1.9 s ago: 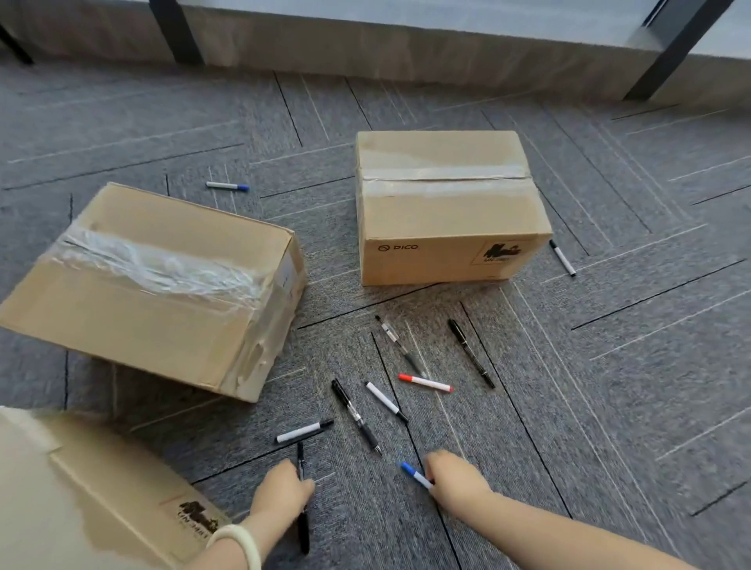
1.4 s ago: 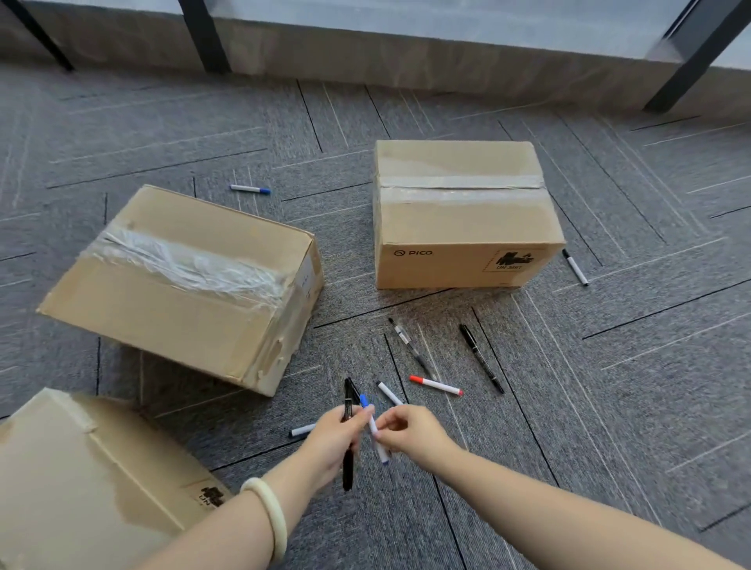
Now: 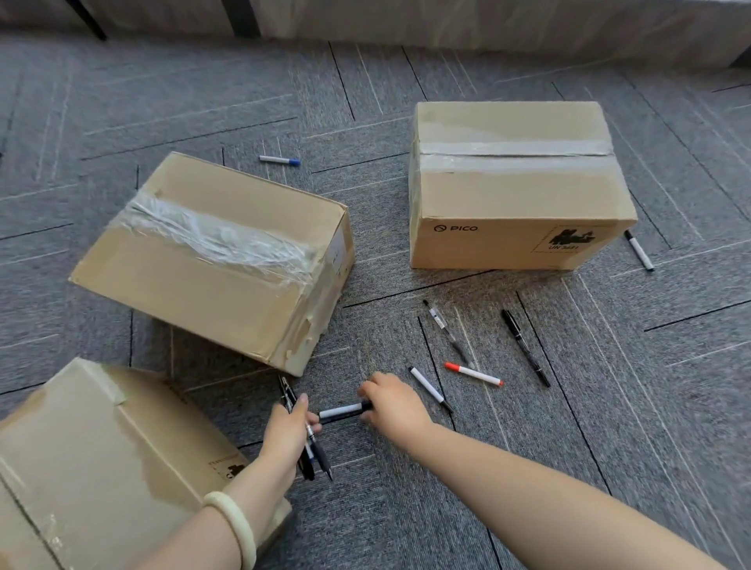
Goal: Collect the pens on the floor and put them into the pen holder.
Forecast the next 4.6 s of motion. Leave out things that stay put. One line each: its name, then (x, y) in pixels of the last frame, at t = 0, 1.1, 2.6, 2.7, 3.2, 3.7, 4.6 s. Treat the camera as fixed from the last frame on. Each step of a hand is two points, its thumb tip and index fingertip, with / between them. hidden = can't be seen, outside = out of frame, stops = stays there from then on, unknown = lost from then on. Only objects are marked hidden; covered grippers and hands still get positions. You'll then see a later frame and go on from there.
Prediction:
black marker pen: (298, 437) (357, 391) (386, 376) (386, 377) (377, 365) (399, 356) (395, 379)
black and clear gel pen: (306, 429) (362, 395) (395, 377) (396, 380) hidden hidden hidden
white marker with black cap: (344, 411) (368, 393) (403, 371) (403, 374) (390, 362) hidden hidden
white marker with black cap: (431, 389) (429, 387) (409, 370) (409, 371) hidden hidden hidden
white marker with red cap: (474, 374) (474, 374) (415, 367) (415, 368) (400, 365) (415, 353) (402, 370)
clear pen with gray grip: (446, 331) (446, 331) (446, 331) (446, 331) (445, 330) (415, 340) (402, 355)
black capped pen: (526, 348) (526, 348) (526, 348) (526, 348) (526, 348) (526, 348) (464, 351)
left hand: (304, 390)/(281, 400) (374, 367)/(376, 377) (404, 356)/(413, 365) (409, 361)/(415, 369) (402, 352)/(389, 344) (438, 329)/(406, 337) (416, 346)/(398, 344)
right hand: (363, 411)/(363, 388) (434, 395)/(448, 383) (421, 384)/(425, 392) (420, 385)/(426, 392) (459, 353)/(469, 347) (432, 368)/(432, 369) (470, 363)/(469, 358)

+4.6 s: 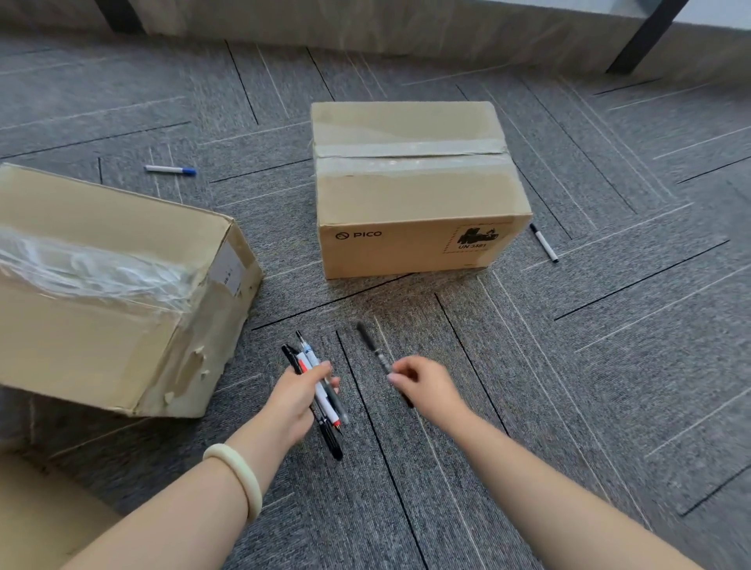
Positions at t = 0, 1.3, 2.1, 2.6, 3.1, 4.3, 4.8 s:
black marker pen: (313, 404) (322, 320) (290, 289) (297, 313) (298, 311) (89, 119) (123, 183)
white marker with red cap: (320, 394) (322, 306) (296, 274) (300, 302) (294, 300) (83, 110) (119, 174)
clear pen with gray grip: (322, 376) (320, 296) (288, 268) (300, 290) (284, 272) (81, 104) (122, 169)
black capped pen: (385, 364) (343, 311) (310, 283) (317, 308) (310, 300) (112, 105) (138, 176)
white marker with black cap: (544, 243) (544, 243) (543, 242) (451, 304) (297, 262) (92, 100) hidden
left hand: (332, 365)/(317, 364) (334, 286)/(330, 288) (303, 258)/(296, 257) (312, 274)/(306, 273) (297, 257)/(312, 268) (88, 80)/(83, 87) (120, 150)/(116, 158)
right hand: (390, 377)/(390, 371) (544, 289)/(547, 290) (551, 252)/(551, 248) (464, 326)/(460, 313) (307, 279)/(306, 283) (161, 111)/(174, 114) (186, 170)/(190, 171)

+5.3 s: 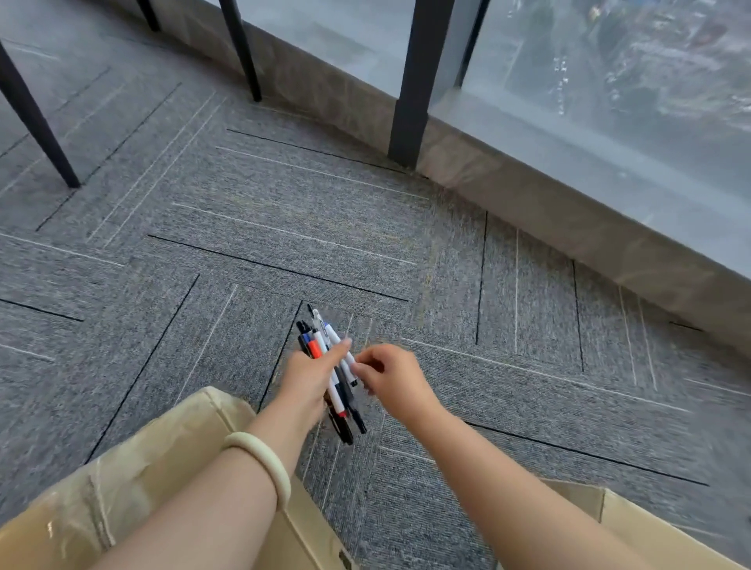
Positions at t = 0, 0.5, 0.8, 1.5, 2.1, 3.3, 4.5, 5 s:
black marker pen: (326, 384) (404, 343) hidden hidden hidden hidden hidden hidden
white marker with red cap: (327, 378) (390, 326) outside hidden hidden hidden hidden hidden
clear pen with gray grip: (332, 357) (407, 302) hidden hidden hidden hidden hidden hidden
black capped pen: (347, 393) (439, 345) hidden hidden hidden hidden hidden hidden
white marker with blue cap: (341, 354) (426, 303) outside hidden hidden hidden hidden hidden
left hand: (351, 336)/(337, 354) (430, 291)/(437, 296) unknown
right hand: (350, 362)/(351, 370) (515, 353)/(486, 366) outside unknown

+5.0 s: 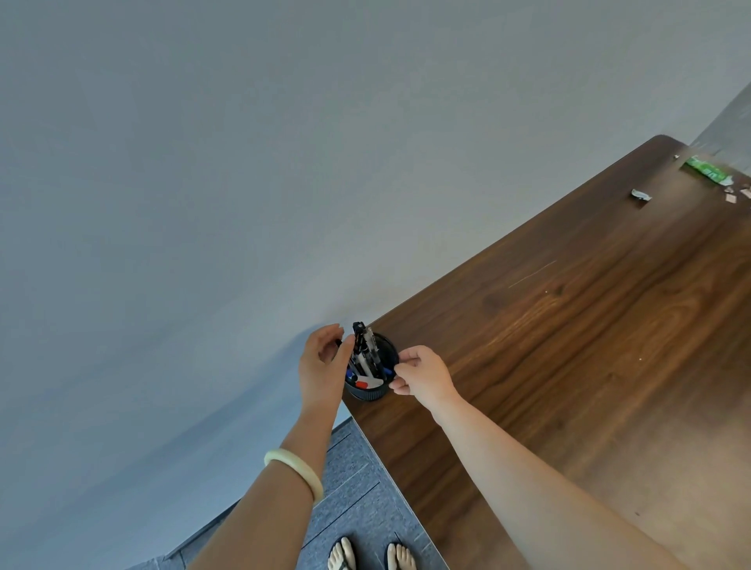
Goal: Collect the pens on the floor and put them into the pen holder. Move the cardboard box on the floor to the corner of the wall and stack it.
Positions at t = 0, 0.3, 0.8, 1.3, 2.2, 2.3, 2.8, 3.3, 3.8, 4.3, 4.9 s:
left hand: (352, 338)/(343, 327) (337, 341)/(328, 330) (155, 516)/(154, 496) unknown
right hand: (399, 369)/(397, 357) (402, 355)/(406, 343) (271, 432)/(266, 429) outside unknown

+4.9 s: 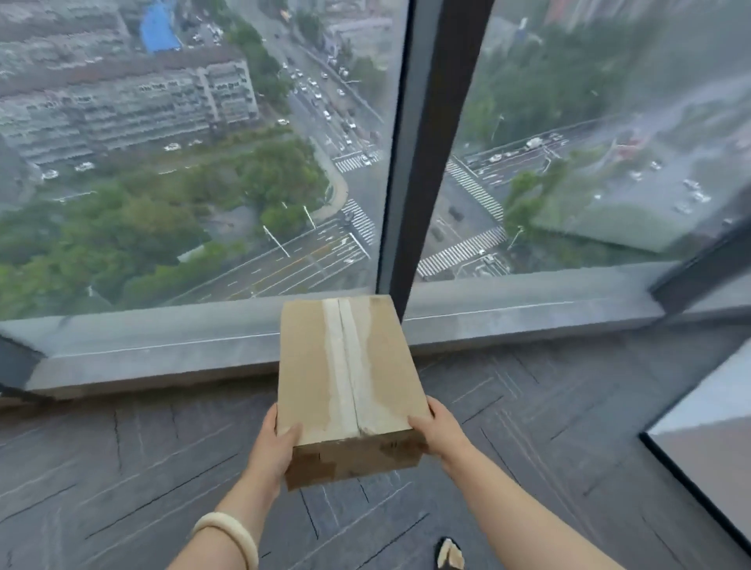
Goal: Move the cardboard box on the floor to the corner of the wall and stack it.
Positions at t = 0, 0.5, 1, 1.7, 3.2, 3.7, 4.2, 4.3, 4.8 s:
PICO cardboard box with flat tape: (350, 385) (618, 369) (726, 356) (716, 346) (670, 372) (679, 365) stops
left hand: (298, 426)/(285, 402) (606, 365)/(605, 341) (717, 310)/(723, 303) (711, 304)/(718, 301) (648, 352)/(654, 342) (665, 341)/(661, 328) (709, 309)/(703, 309) (718, 299)/(711, 300) (687, 306)/(671, 303)
right hand: (409, 417)/(410, 403) (727, 428)/(721, 421) outside outside (689, 396)/(696, 393) (708, 384)/(715, 382) outside outside outside

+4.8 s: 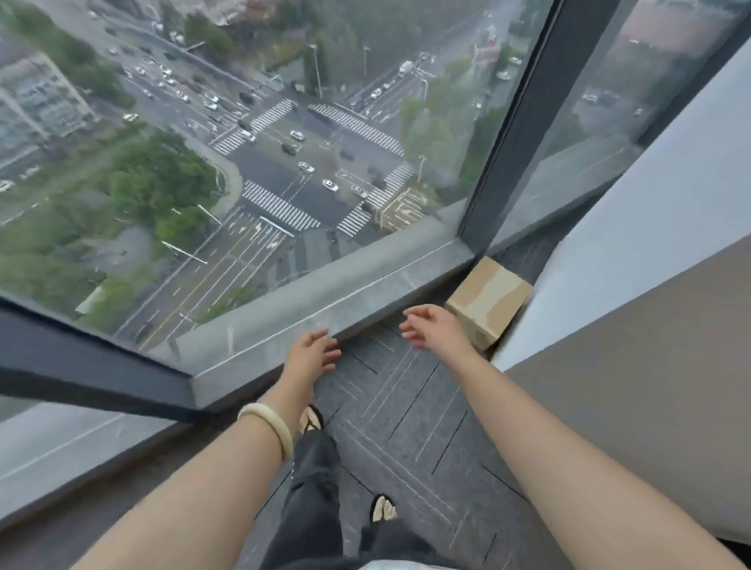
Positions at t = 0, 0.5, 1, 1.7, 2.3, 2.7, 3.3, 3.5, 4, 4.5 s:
left hand: (328, 341)/(327, 334) outside unknown
right hand: (412, 318)/(405, 316) outside unknown

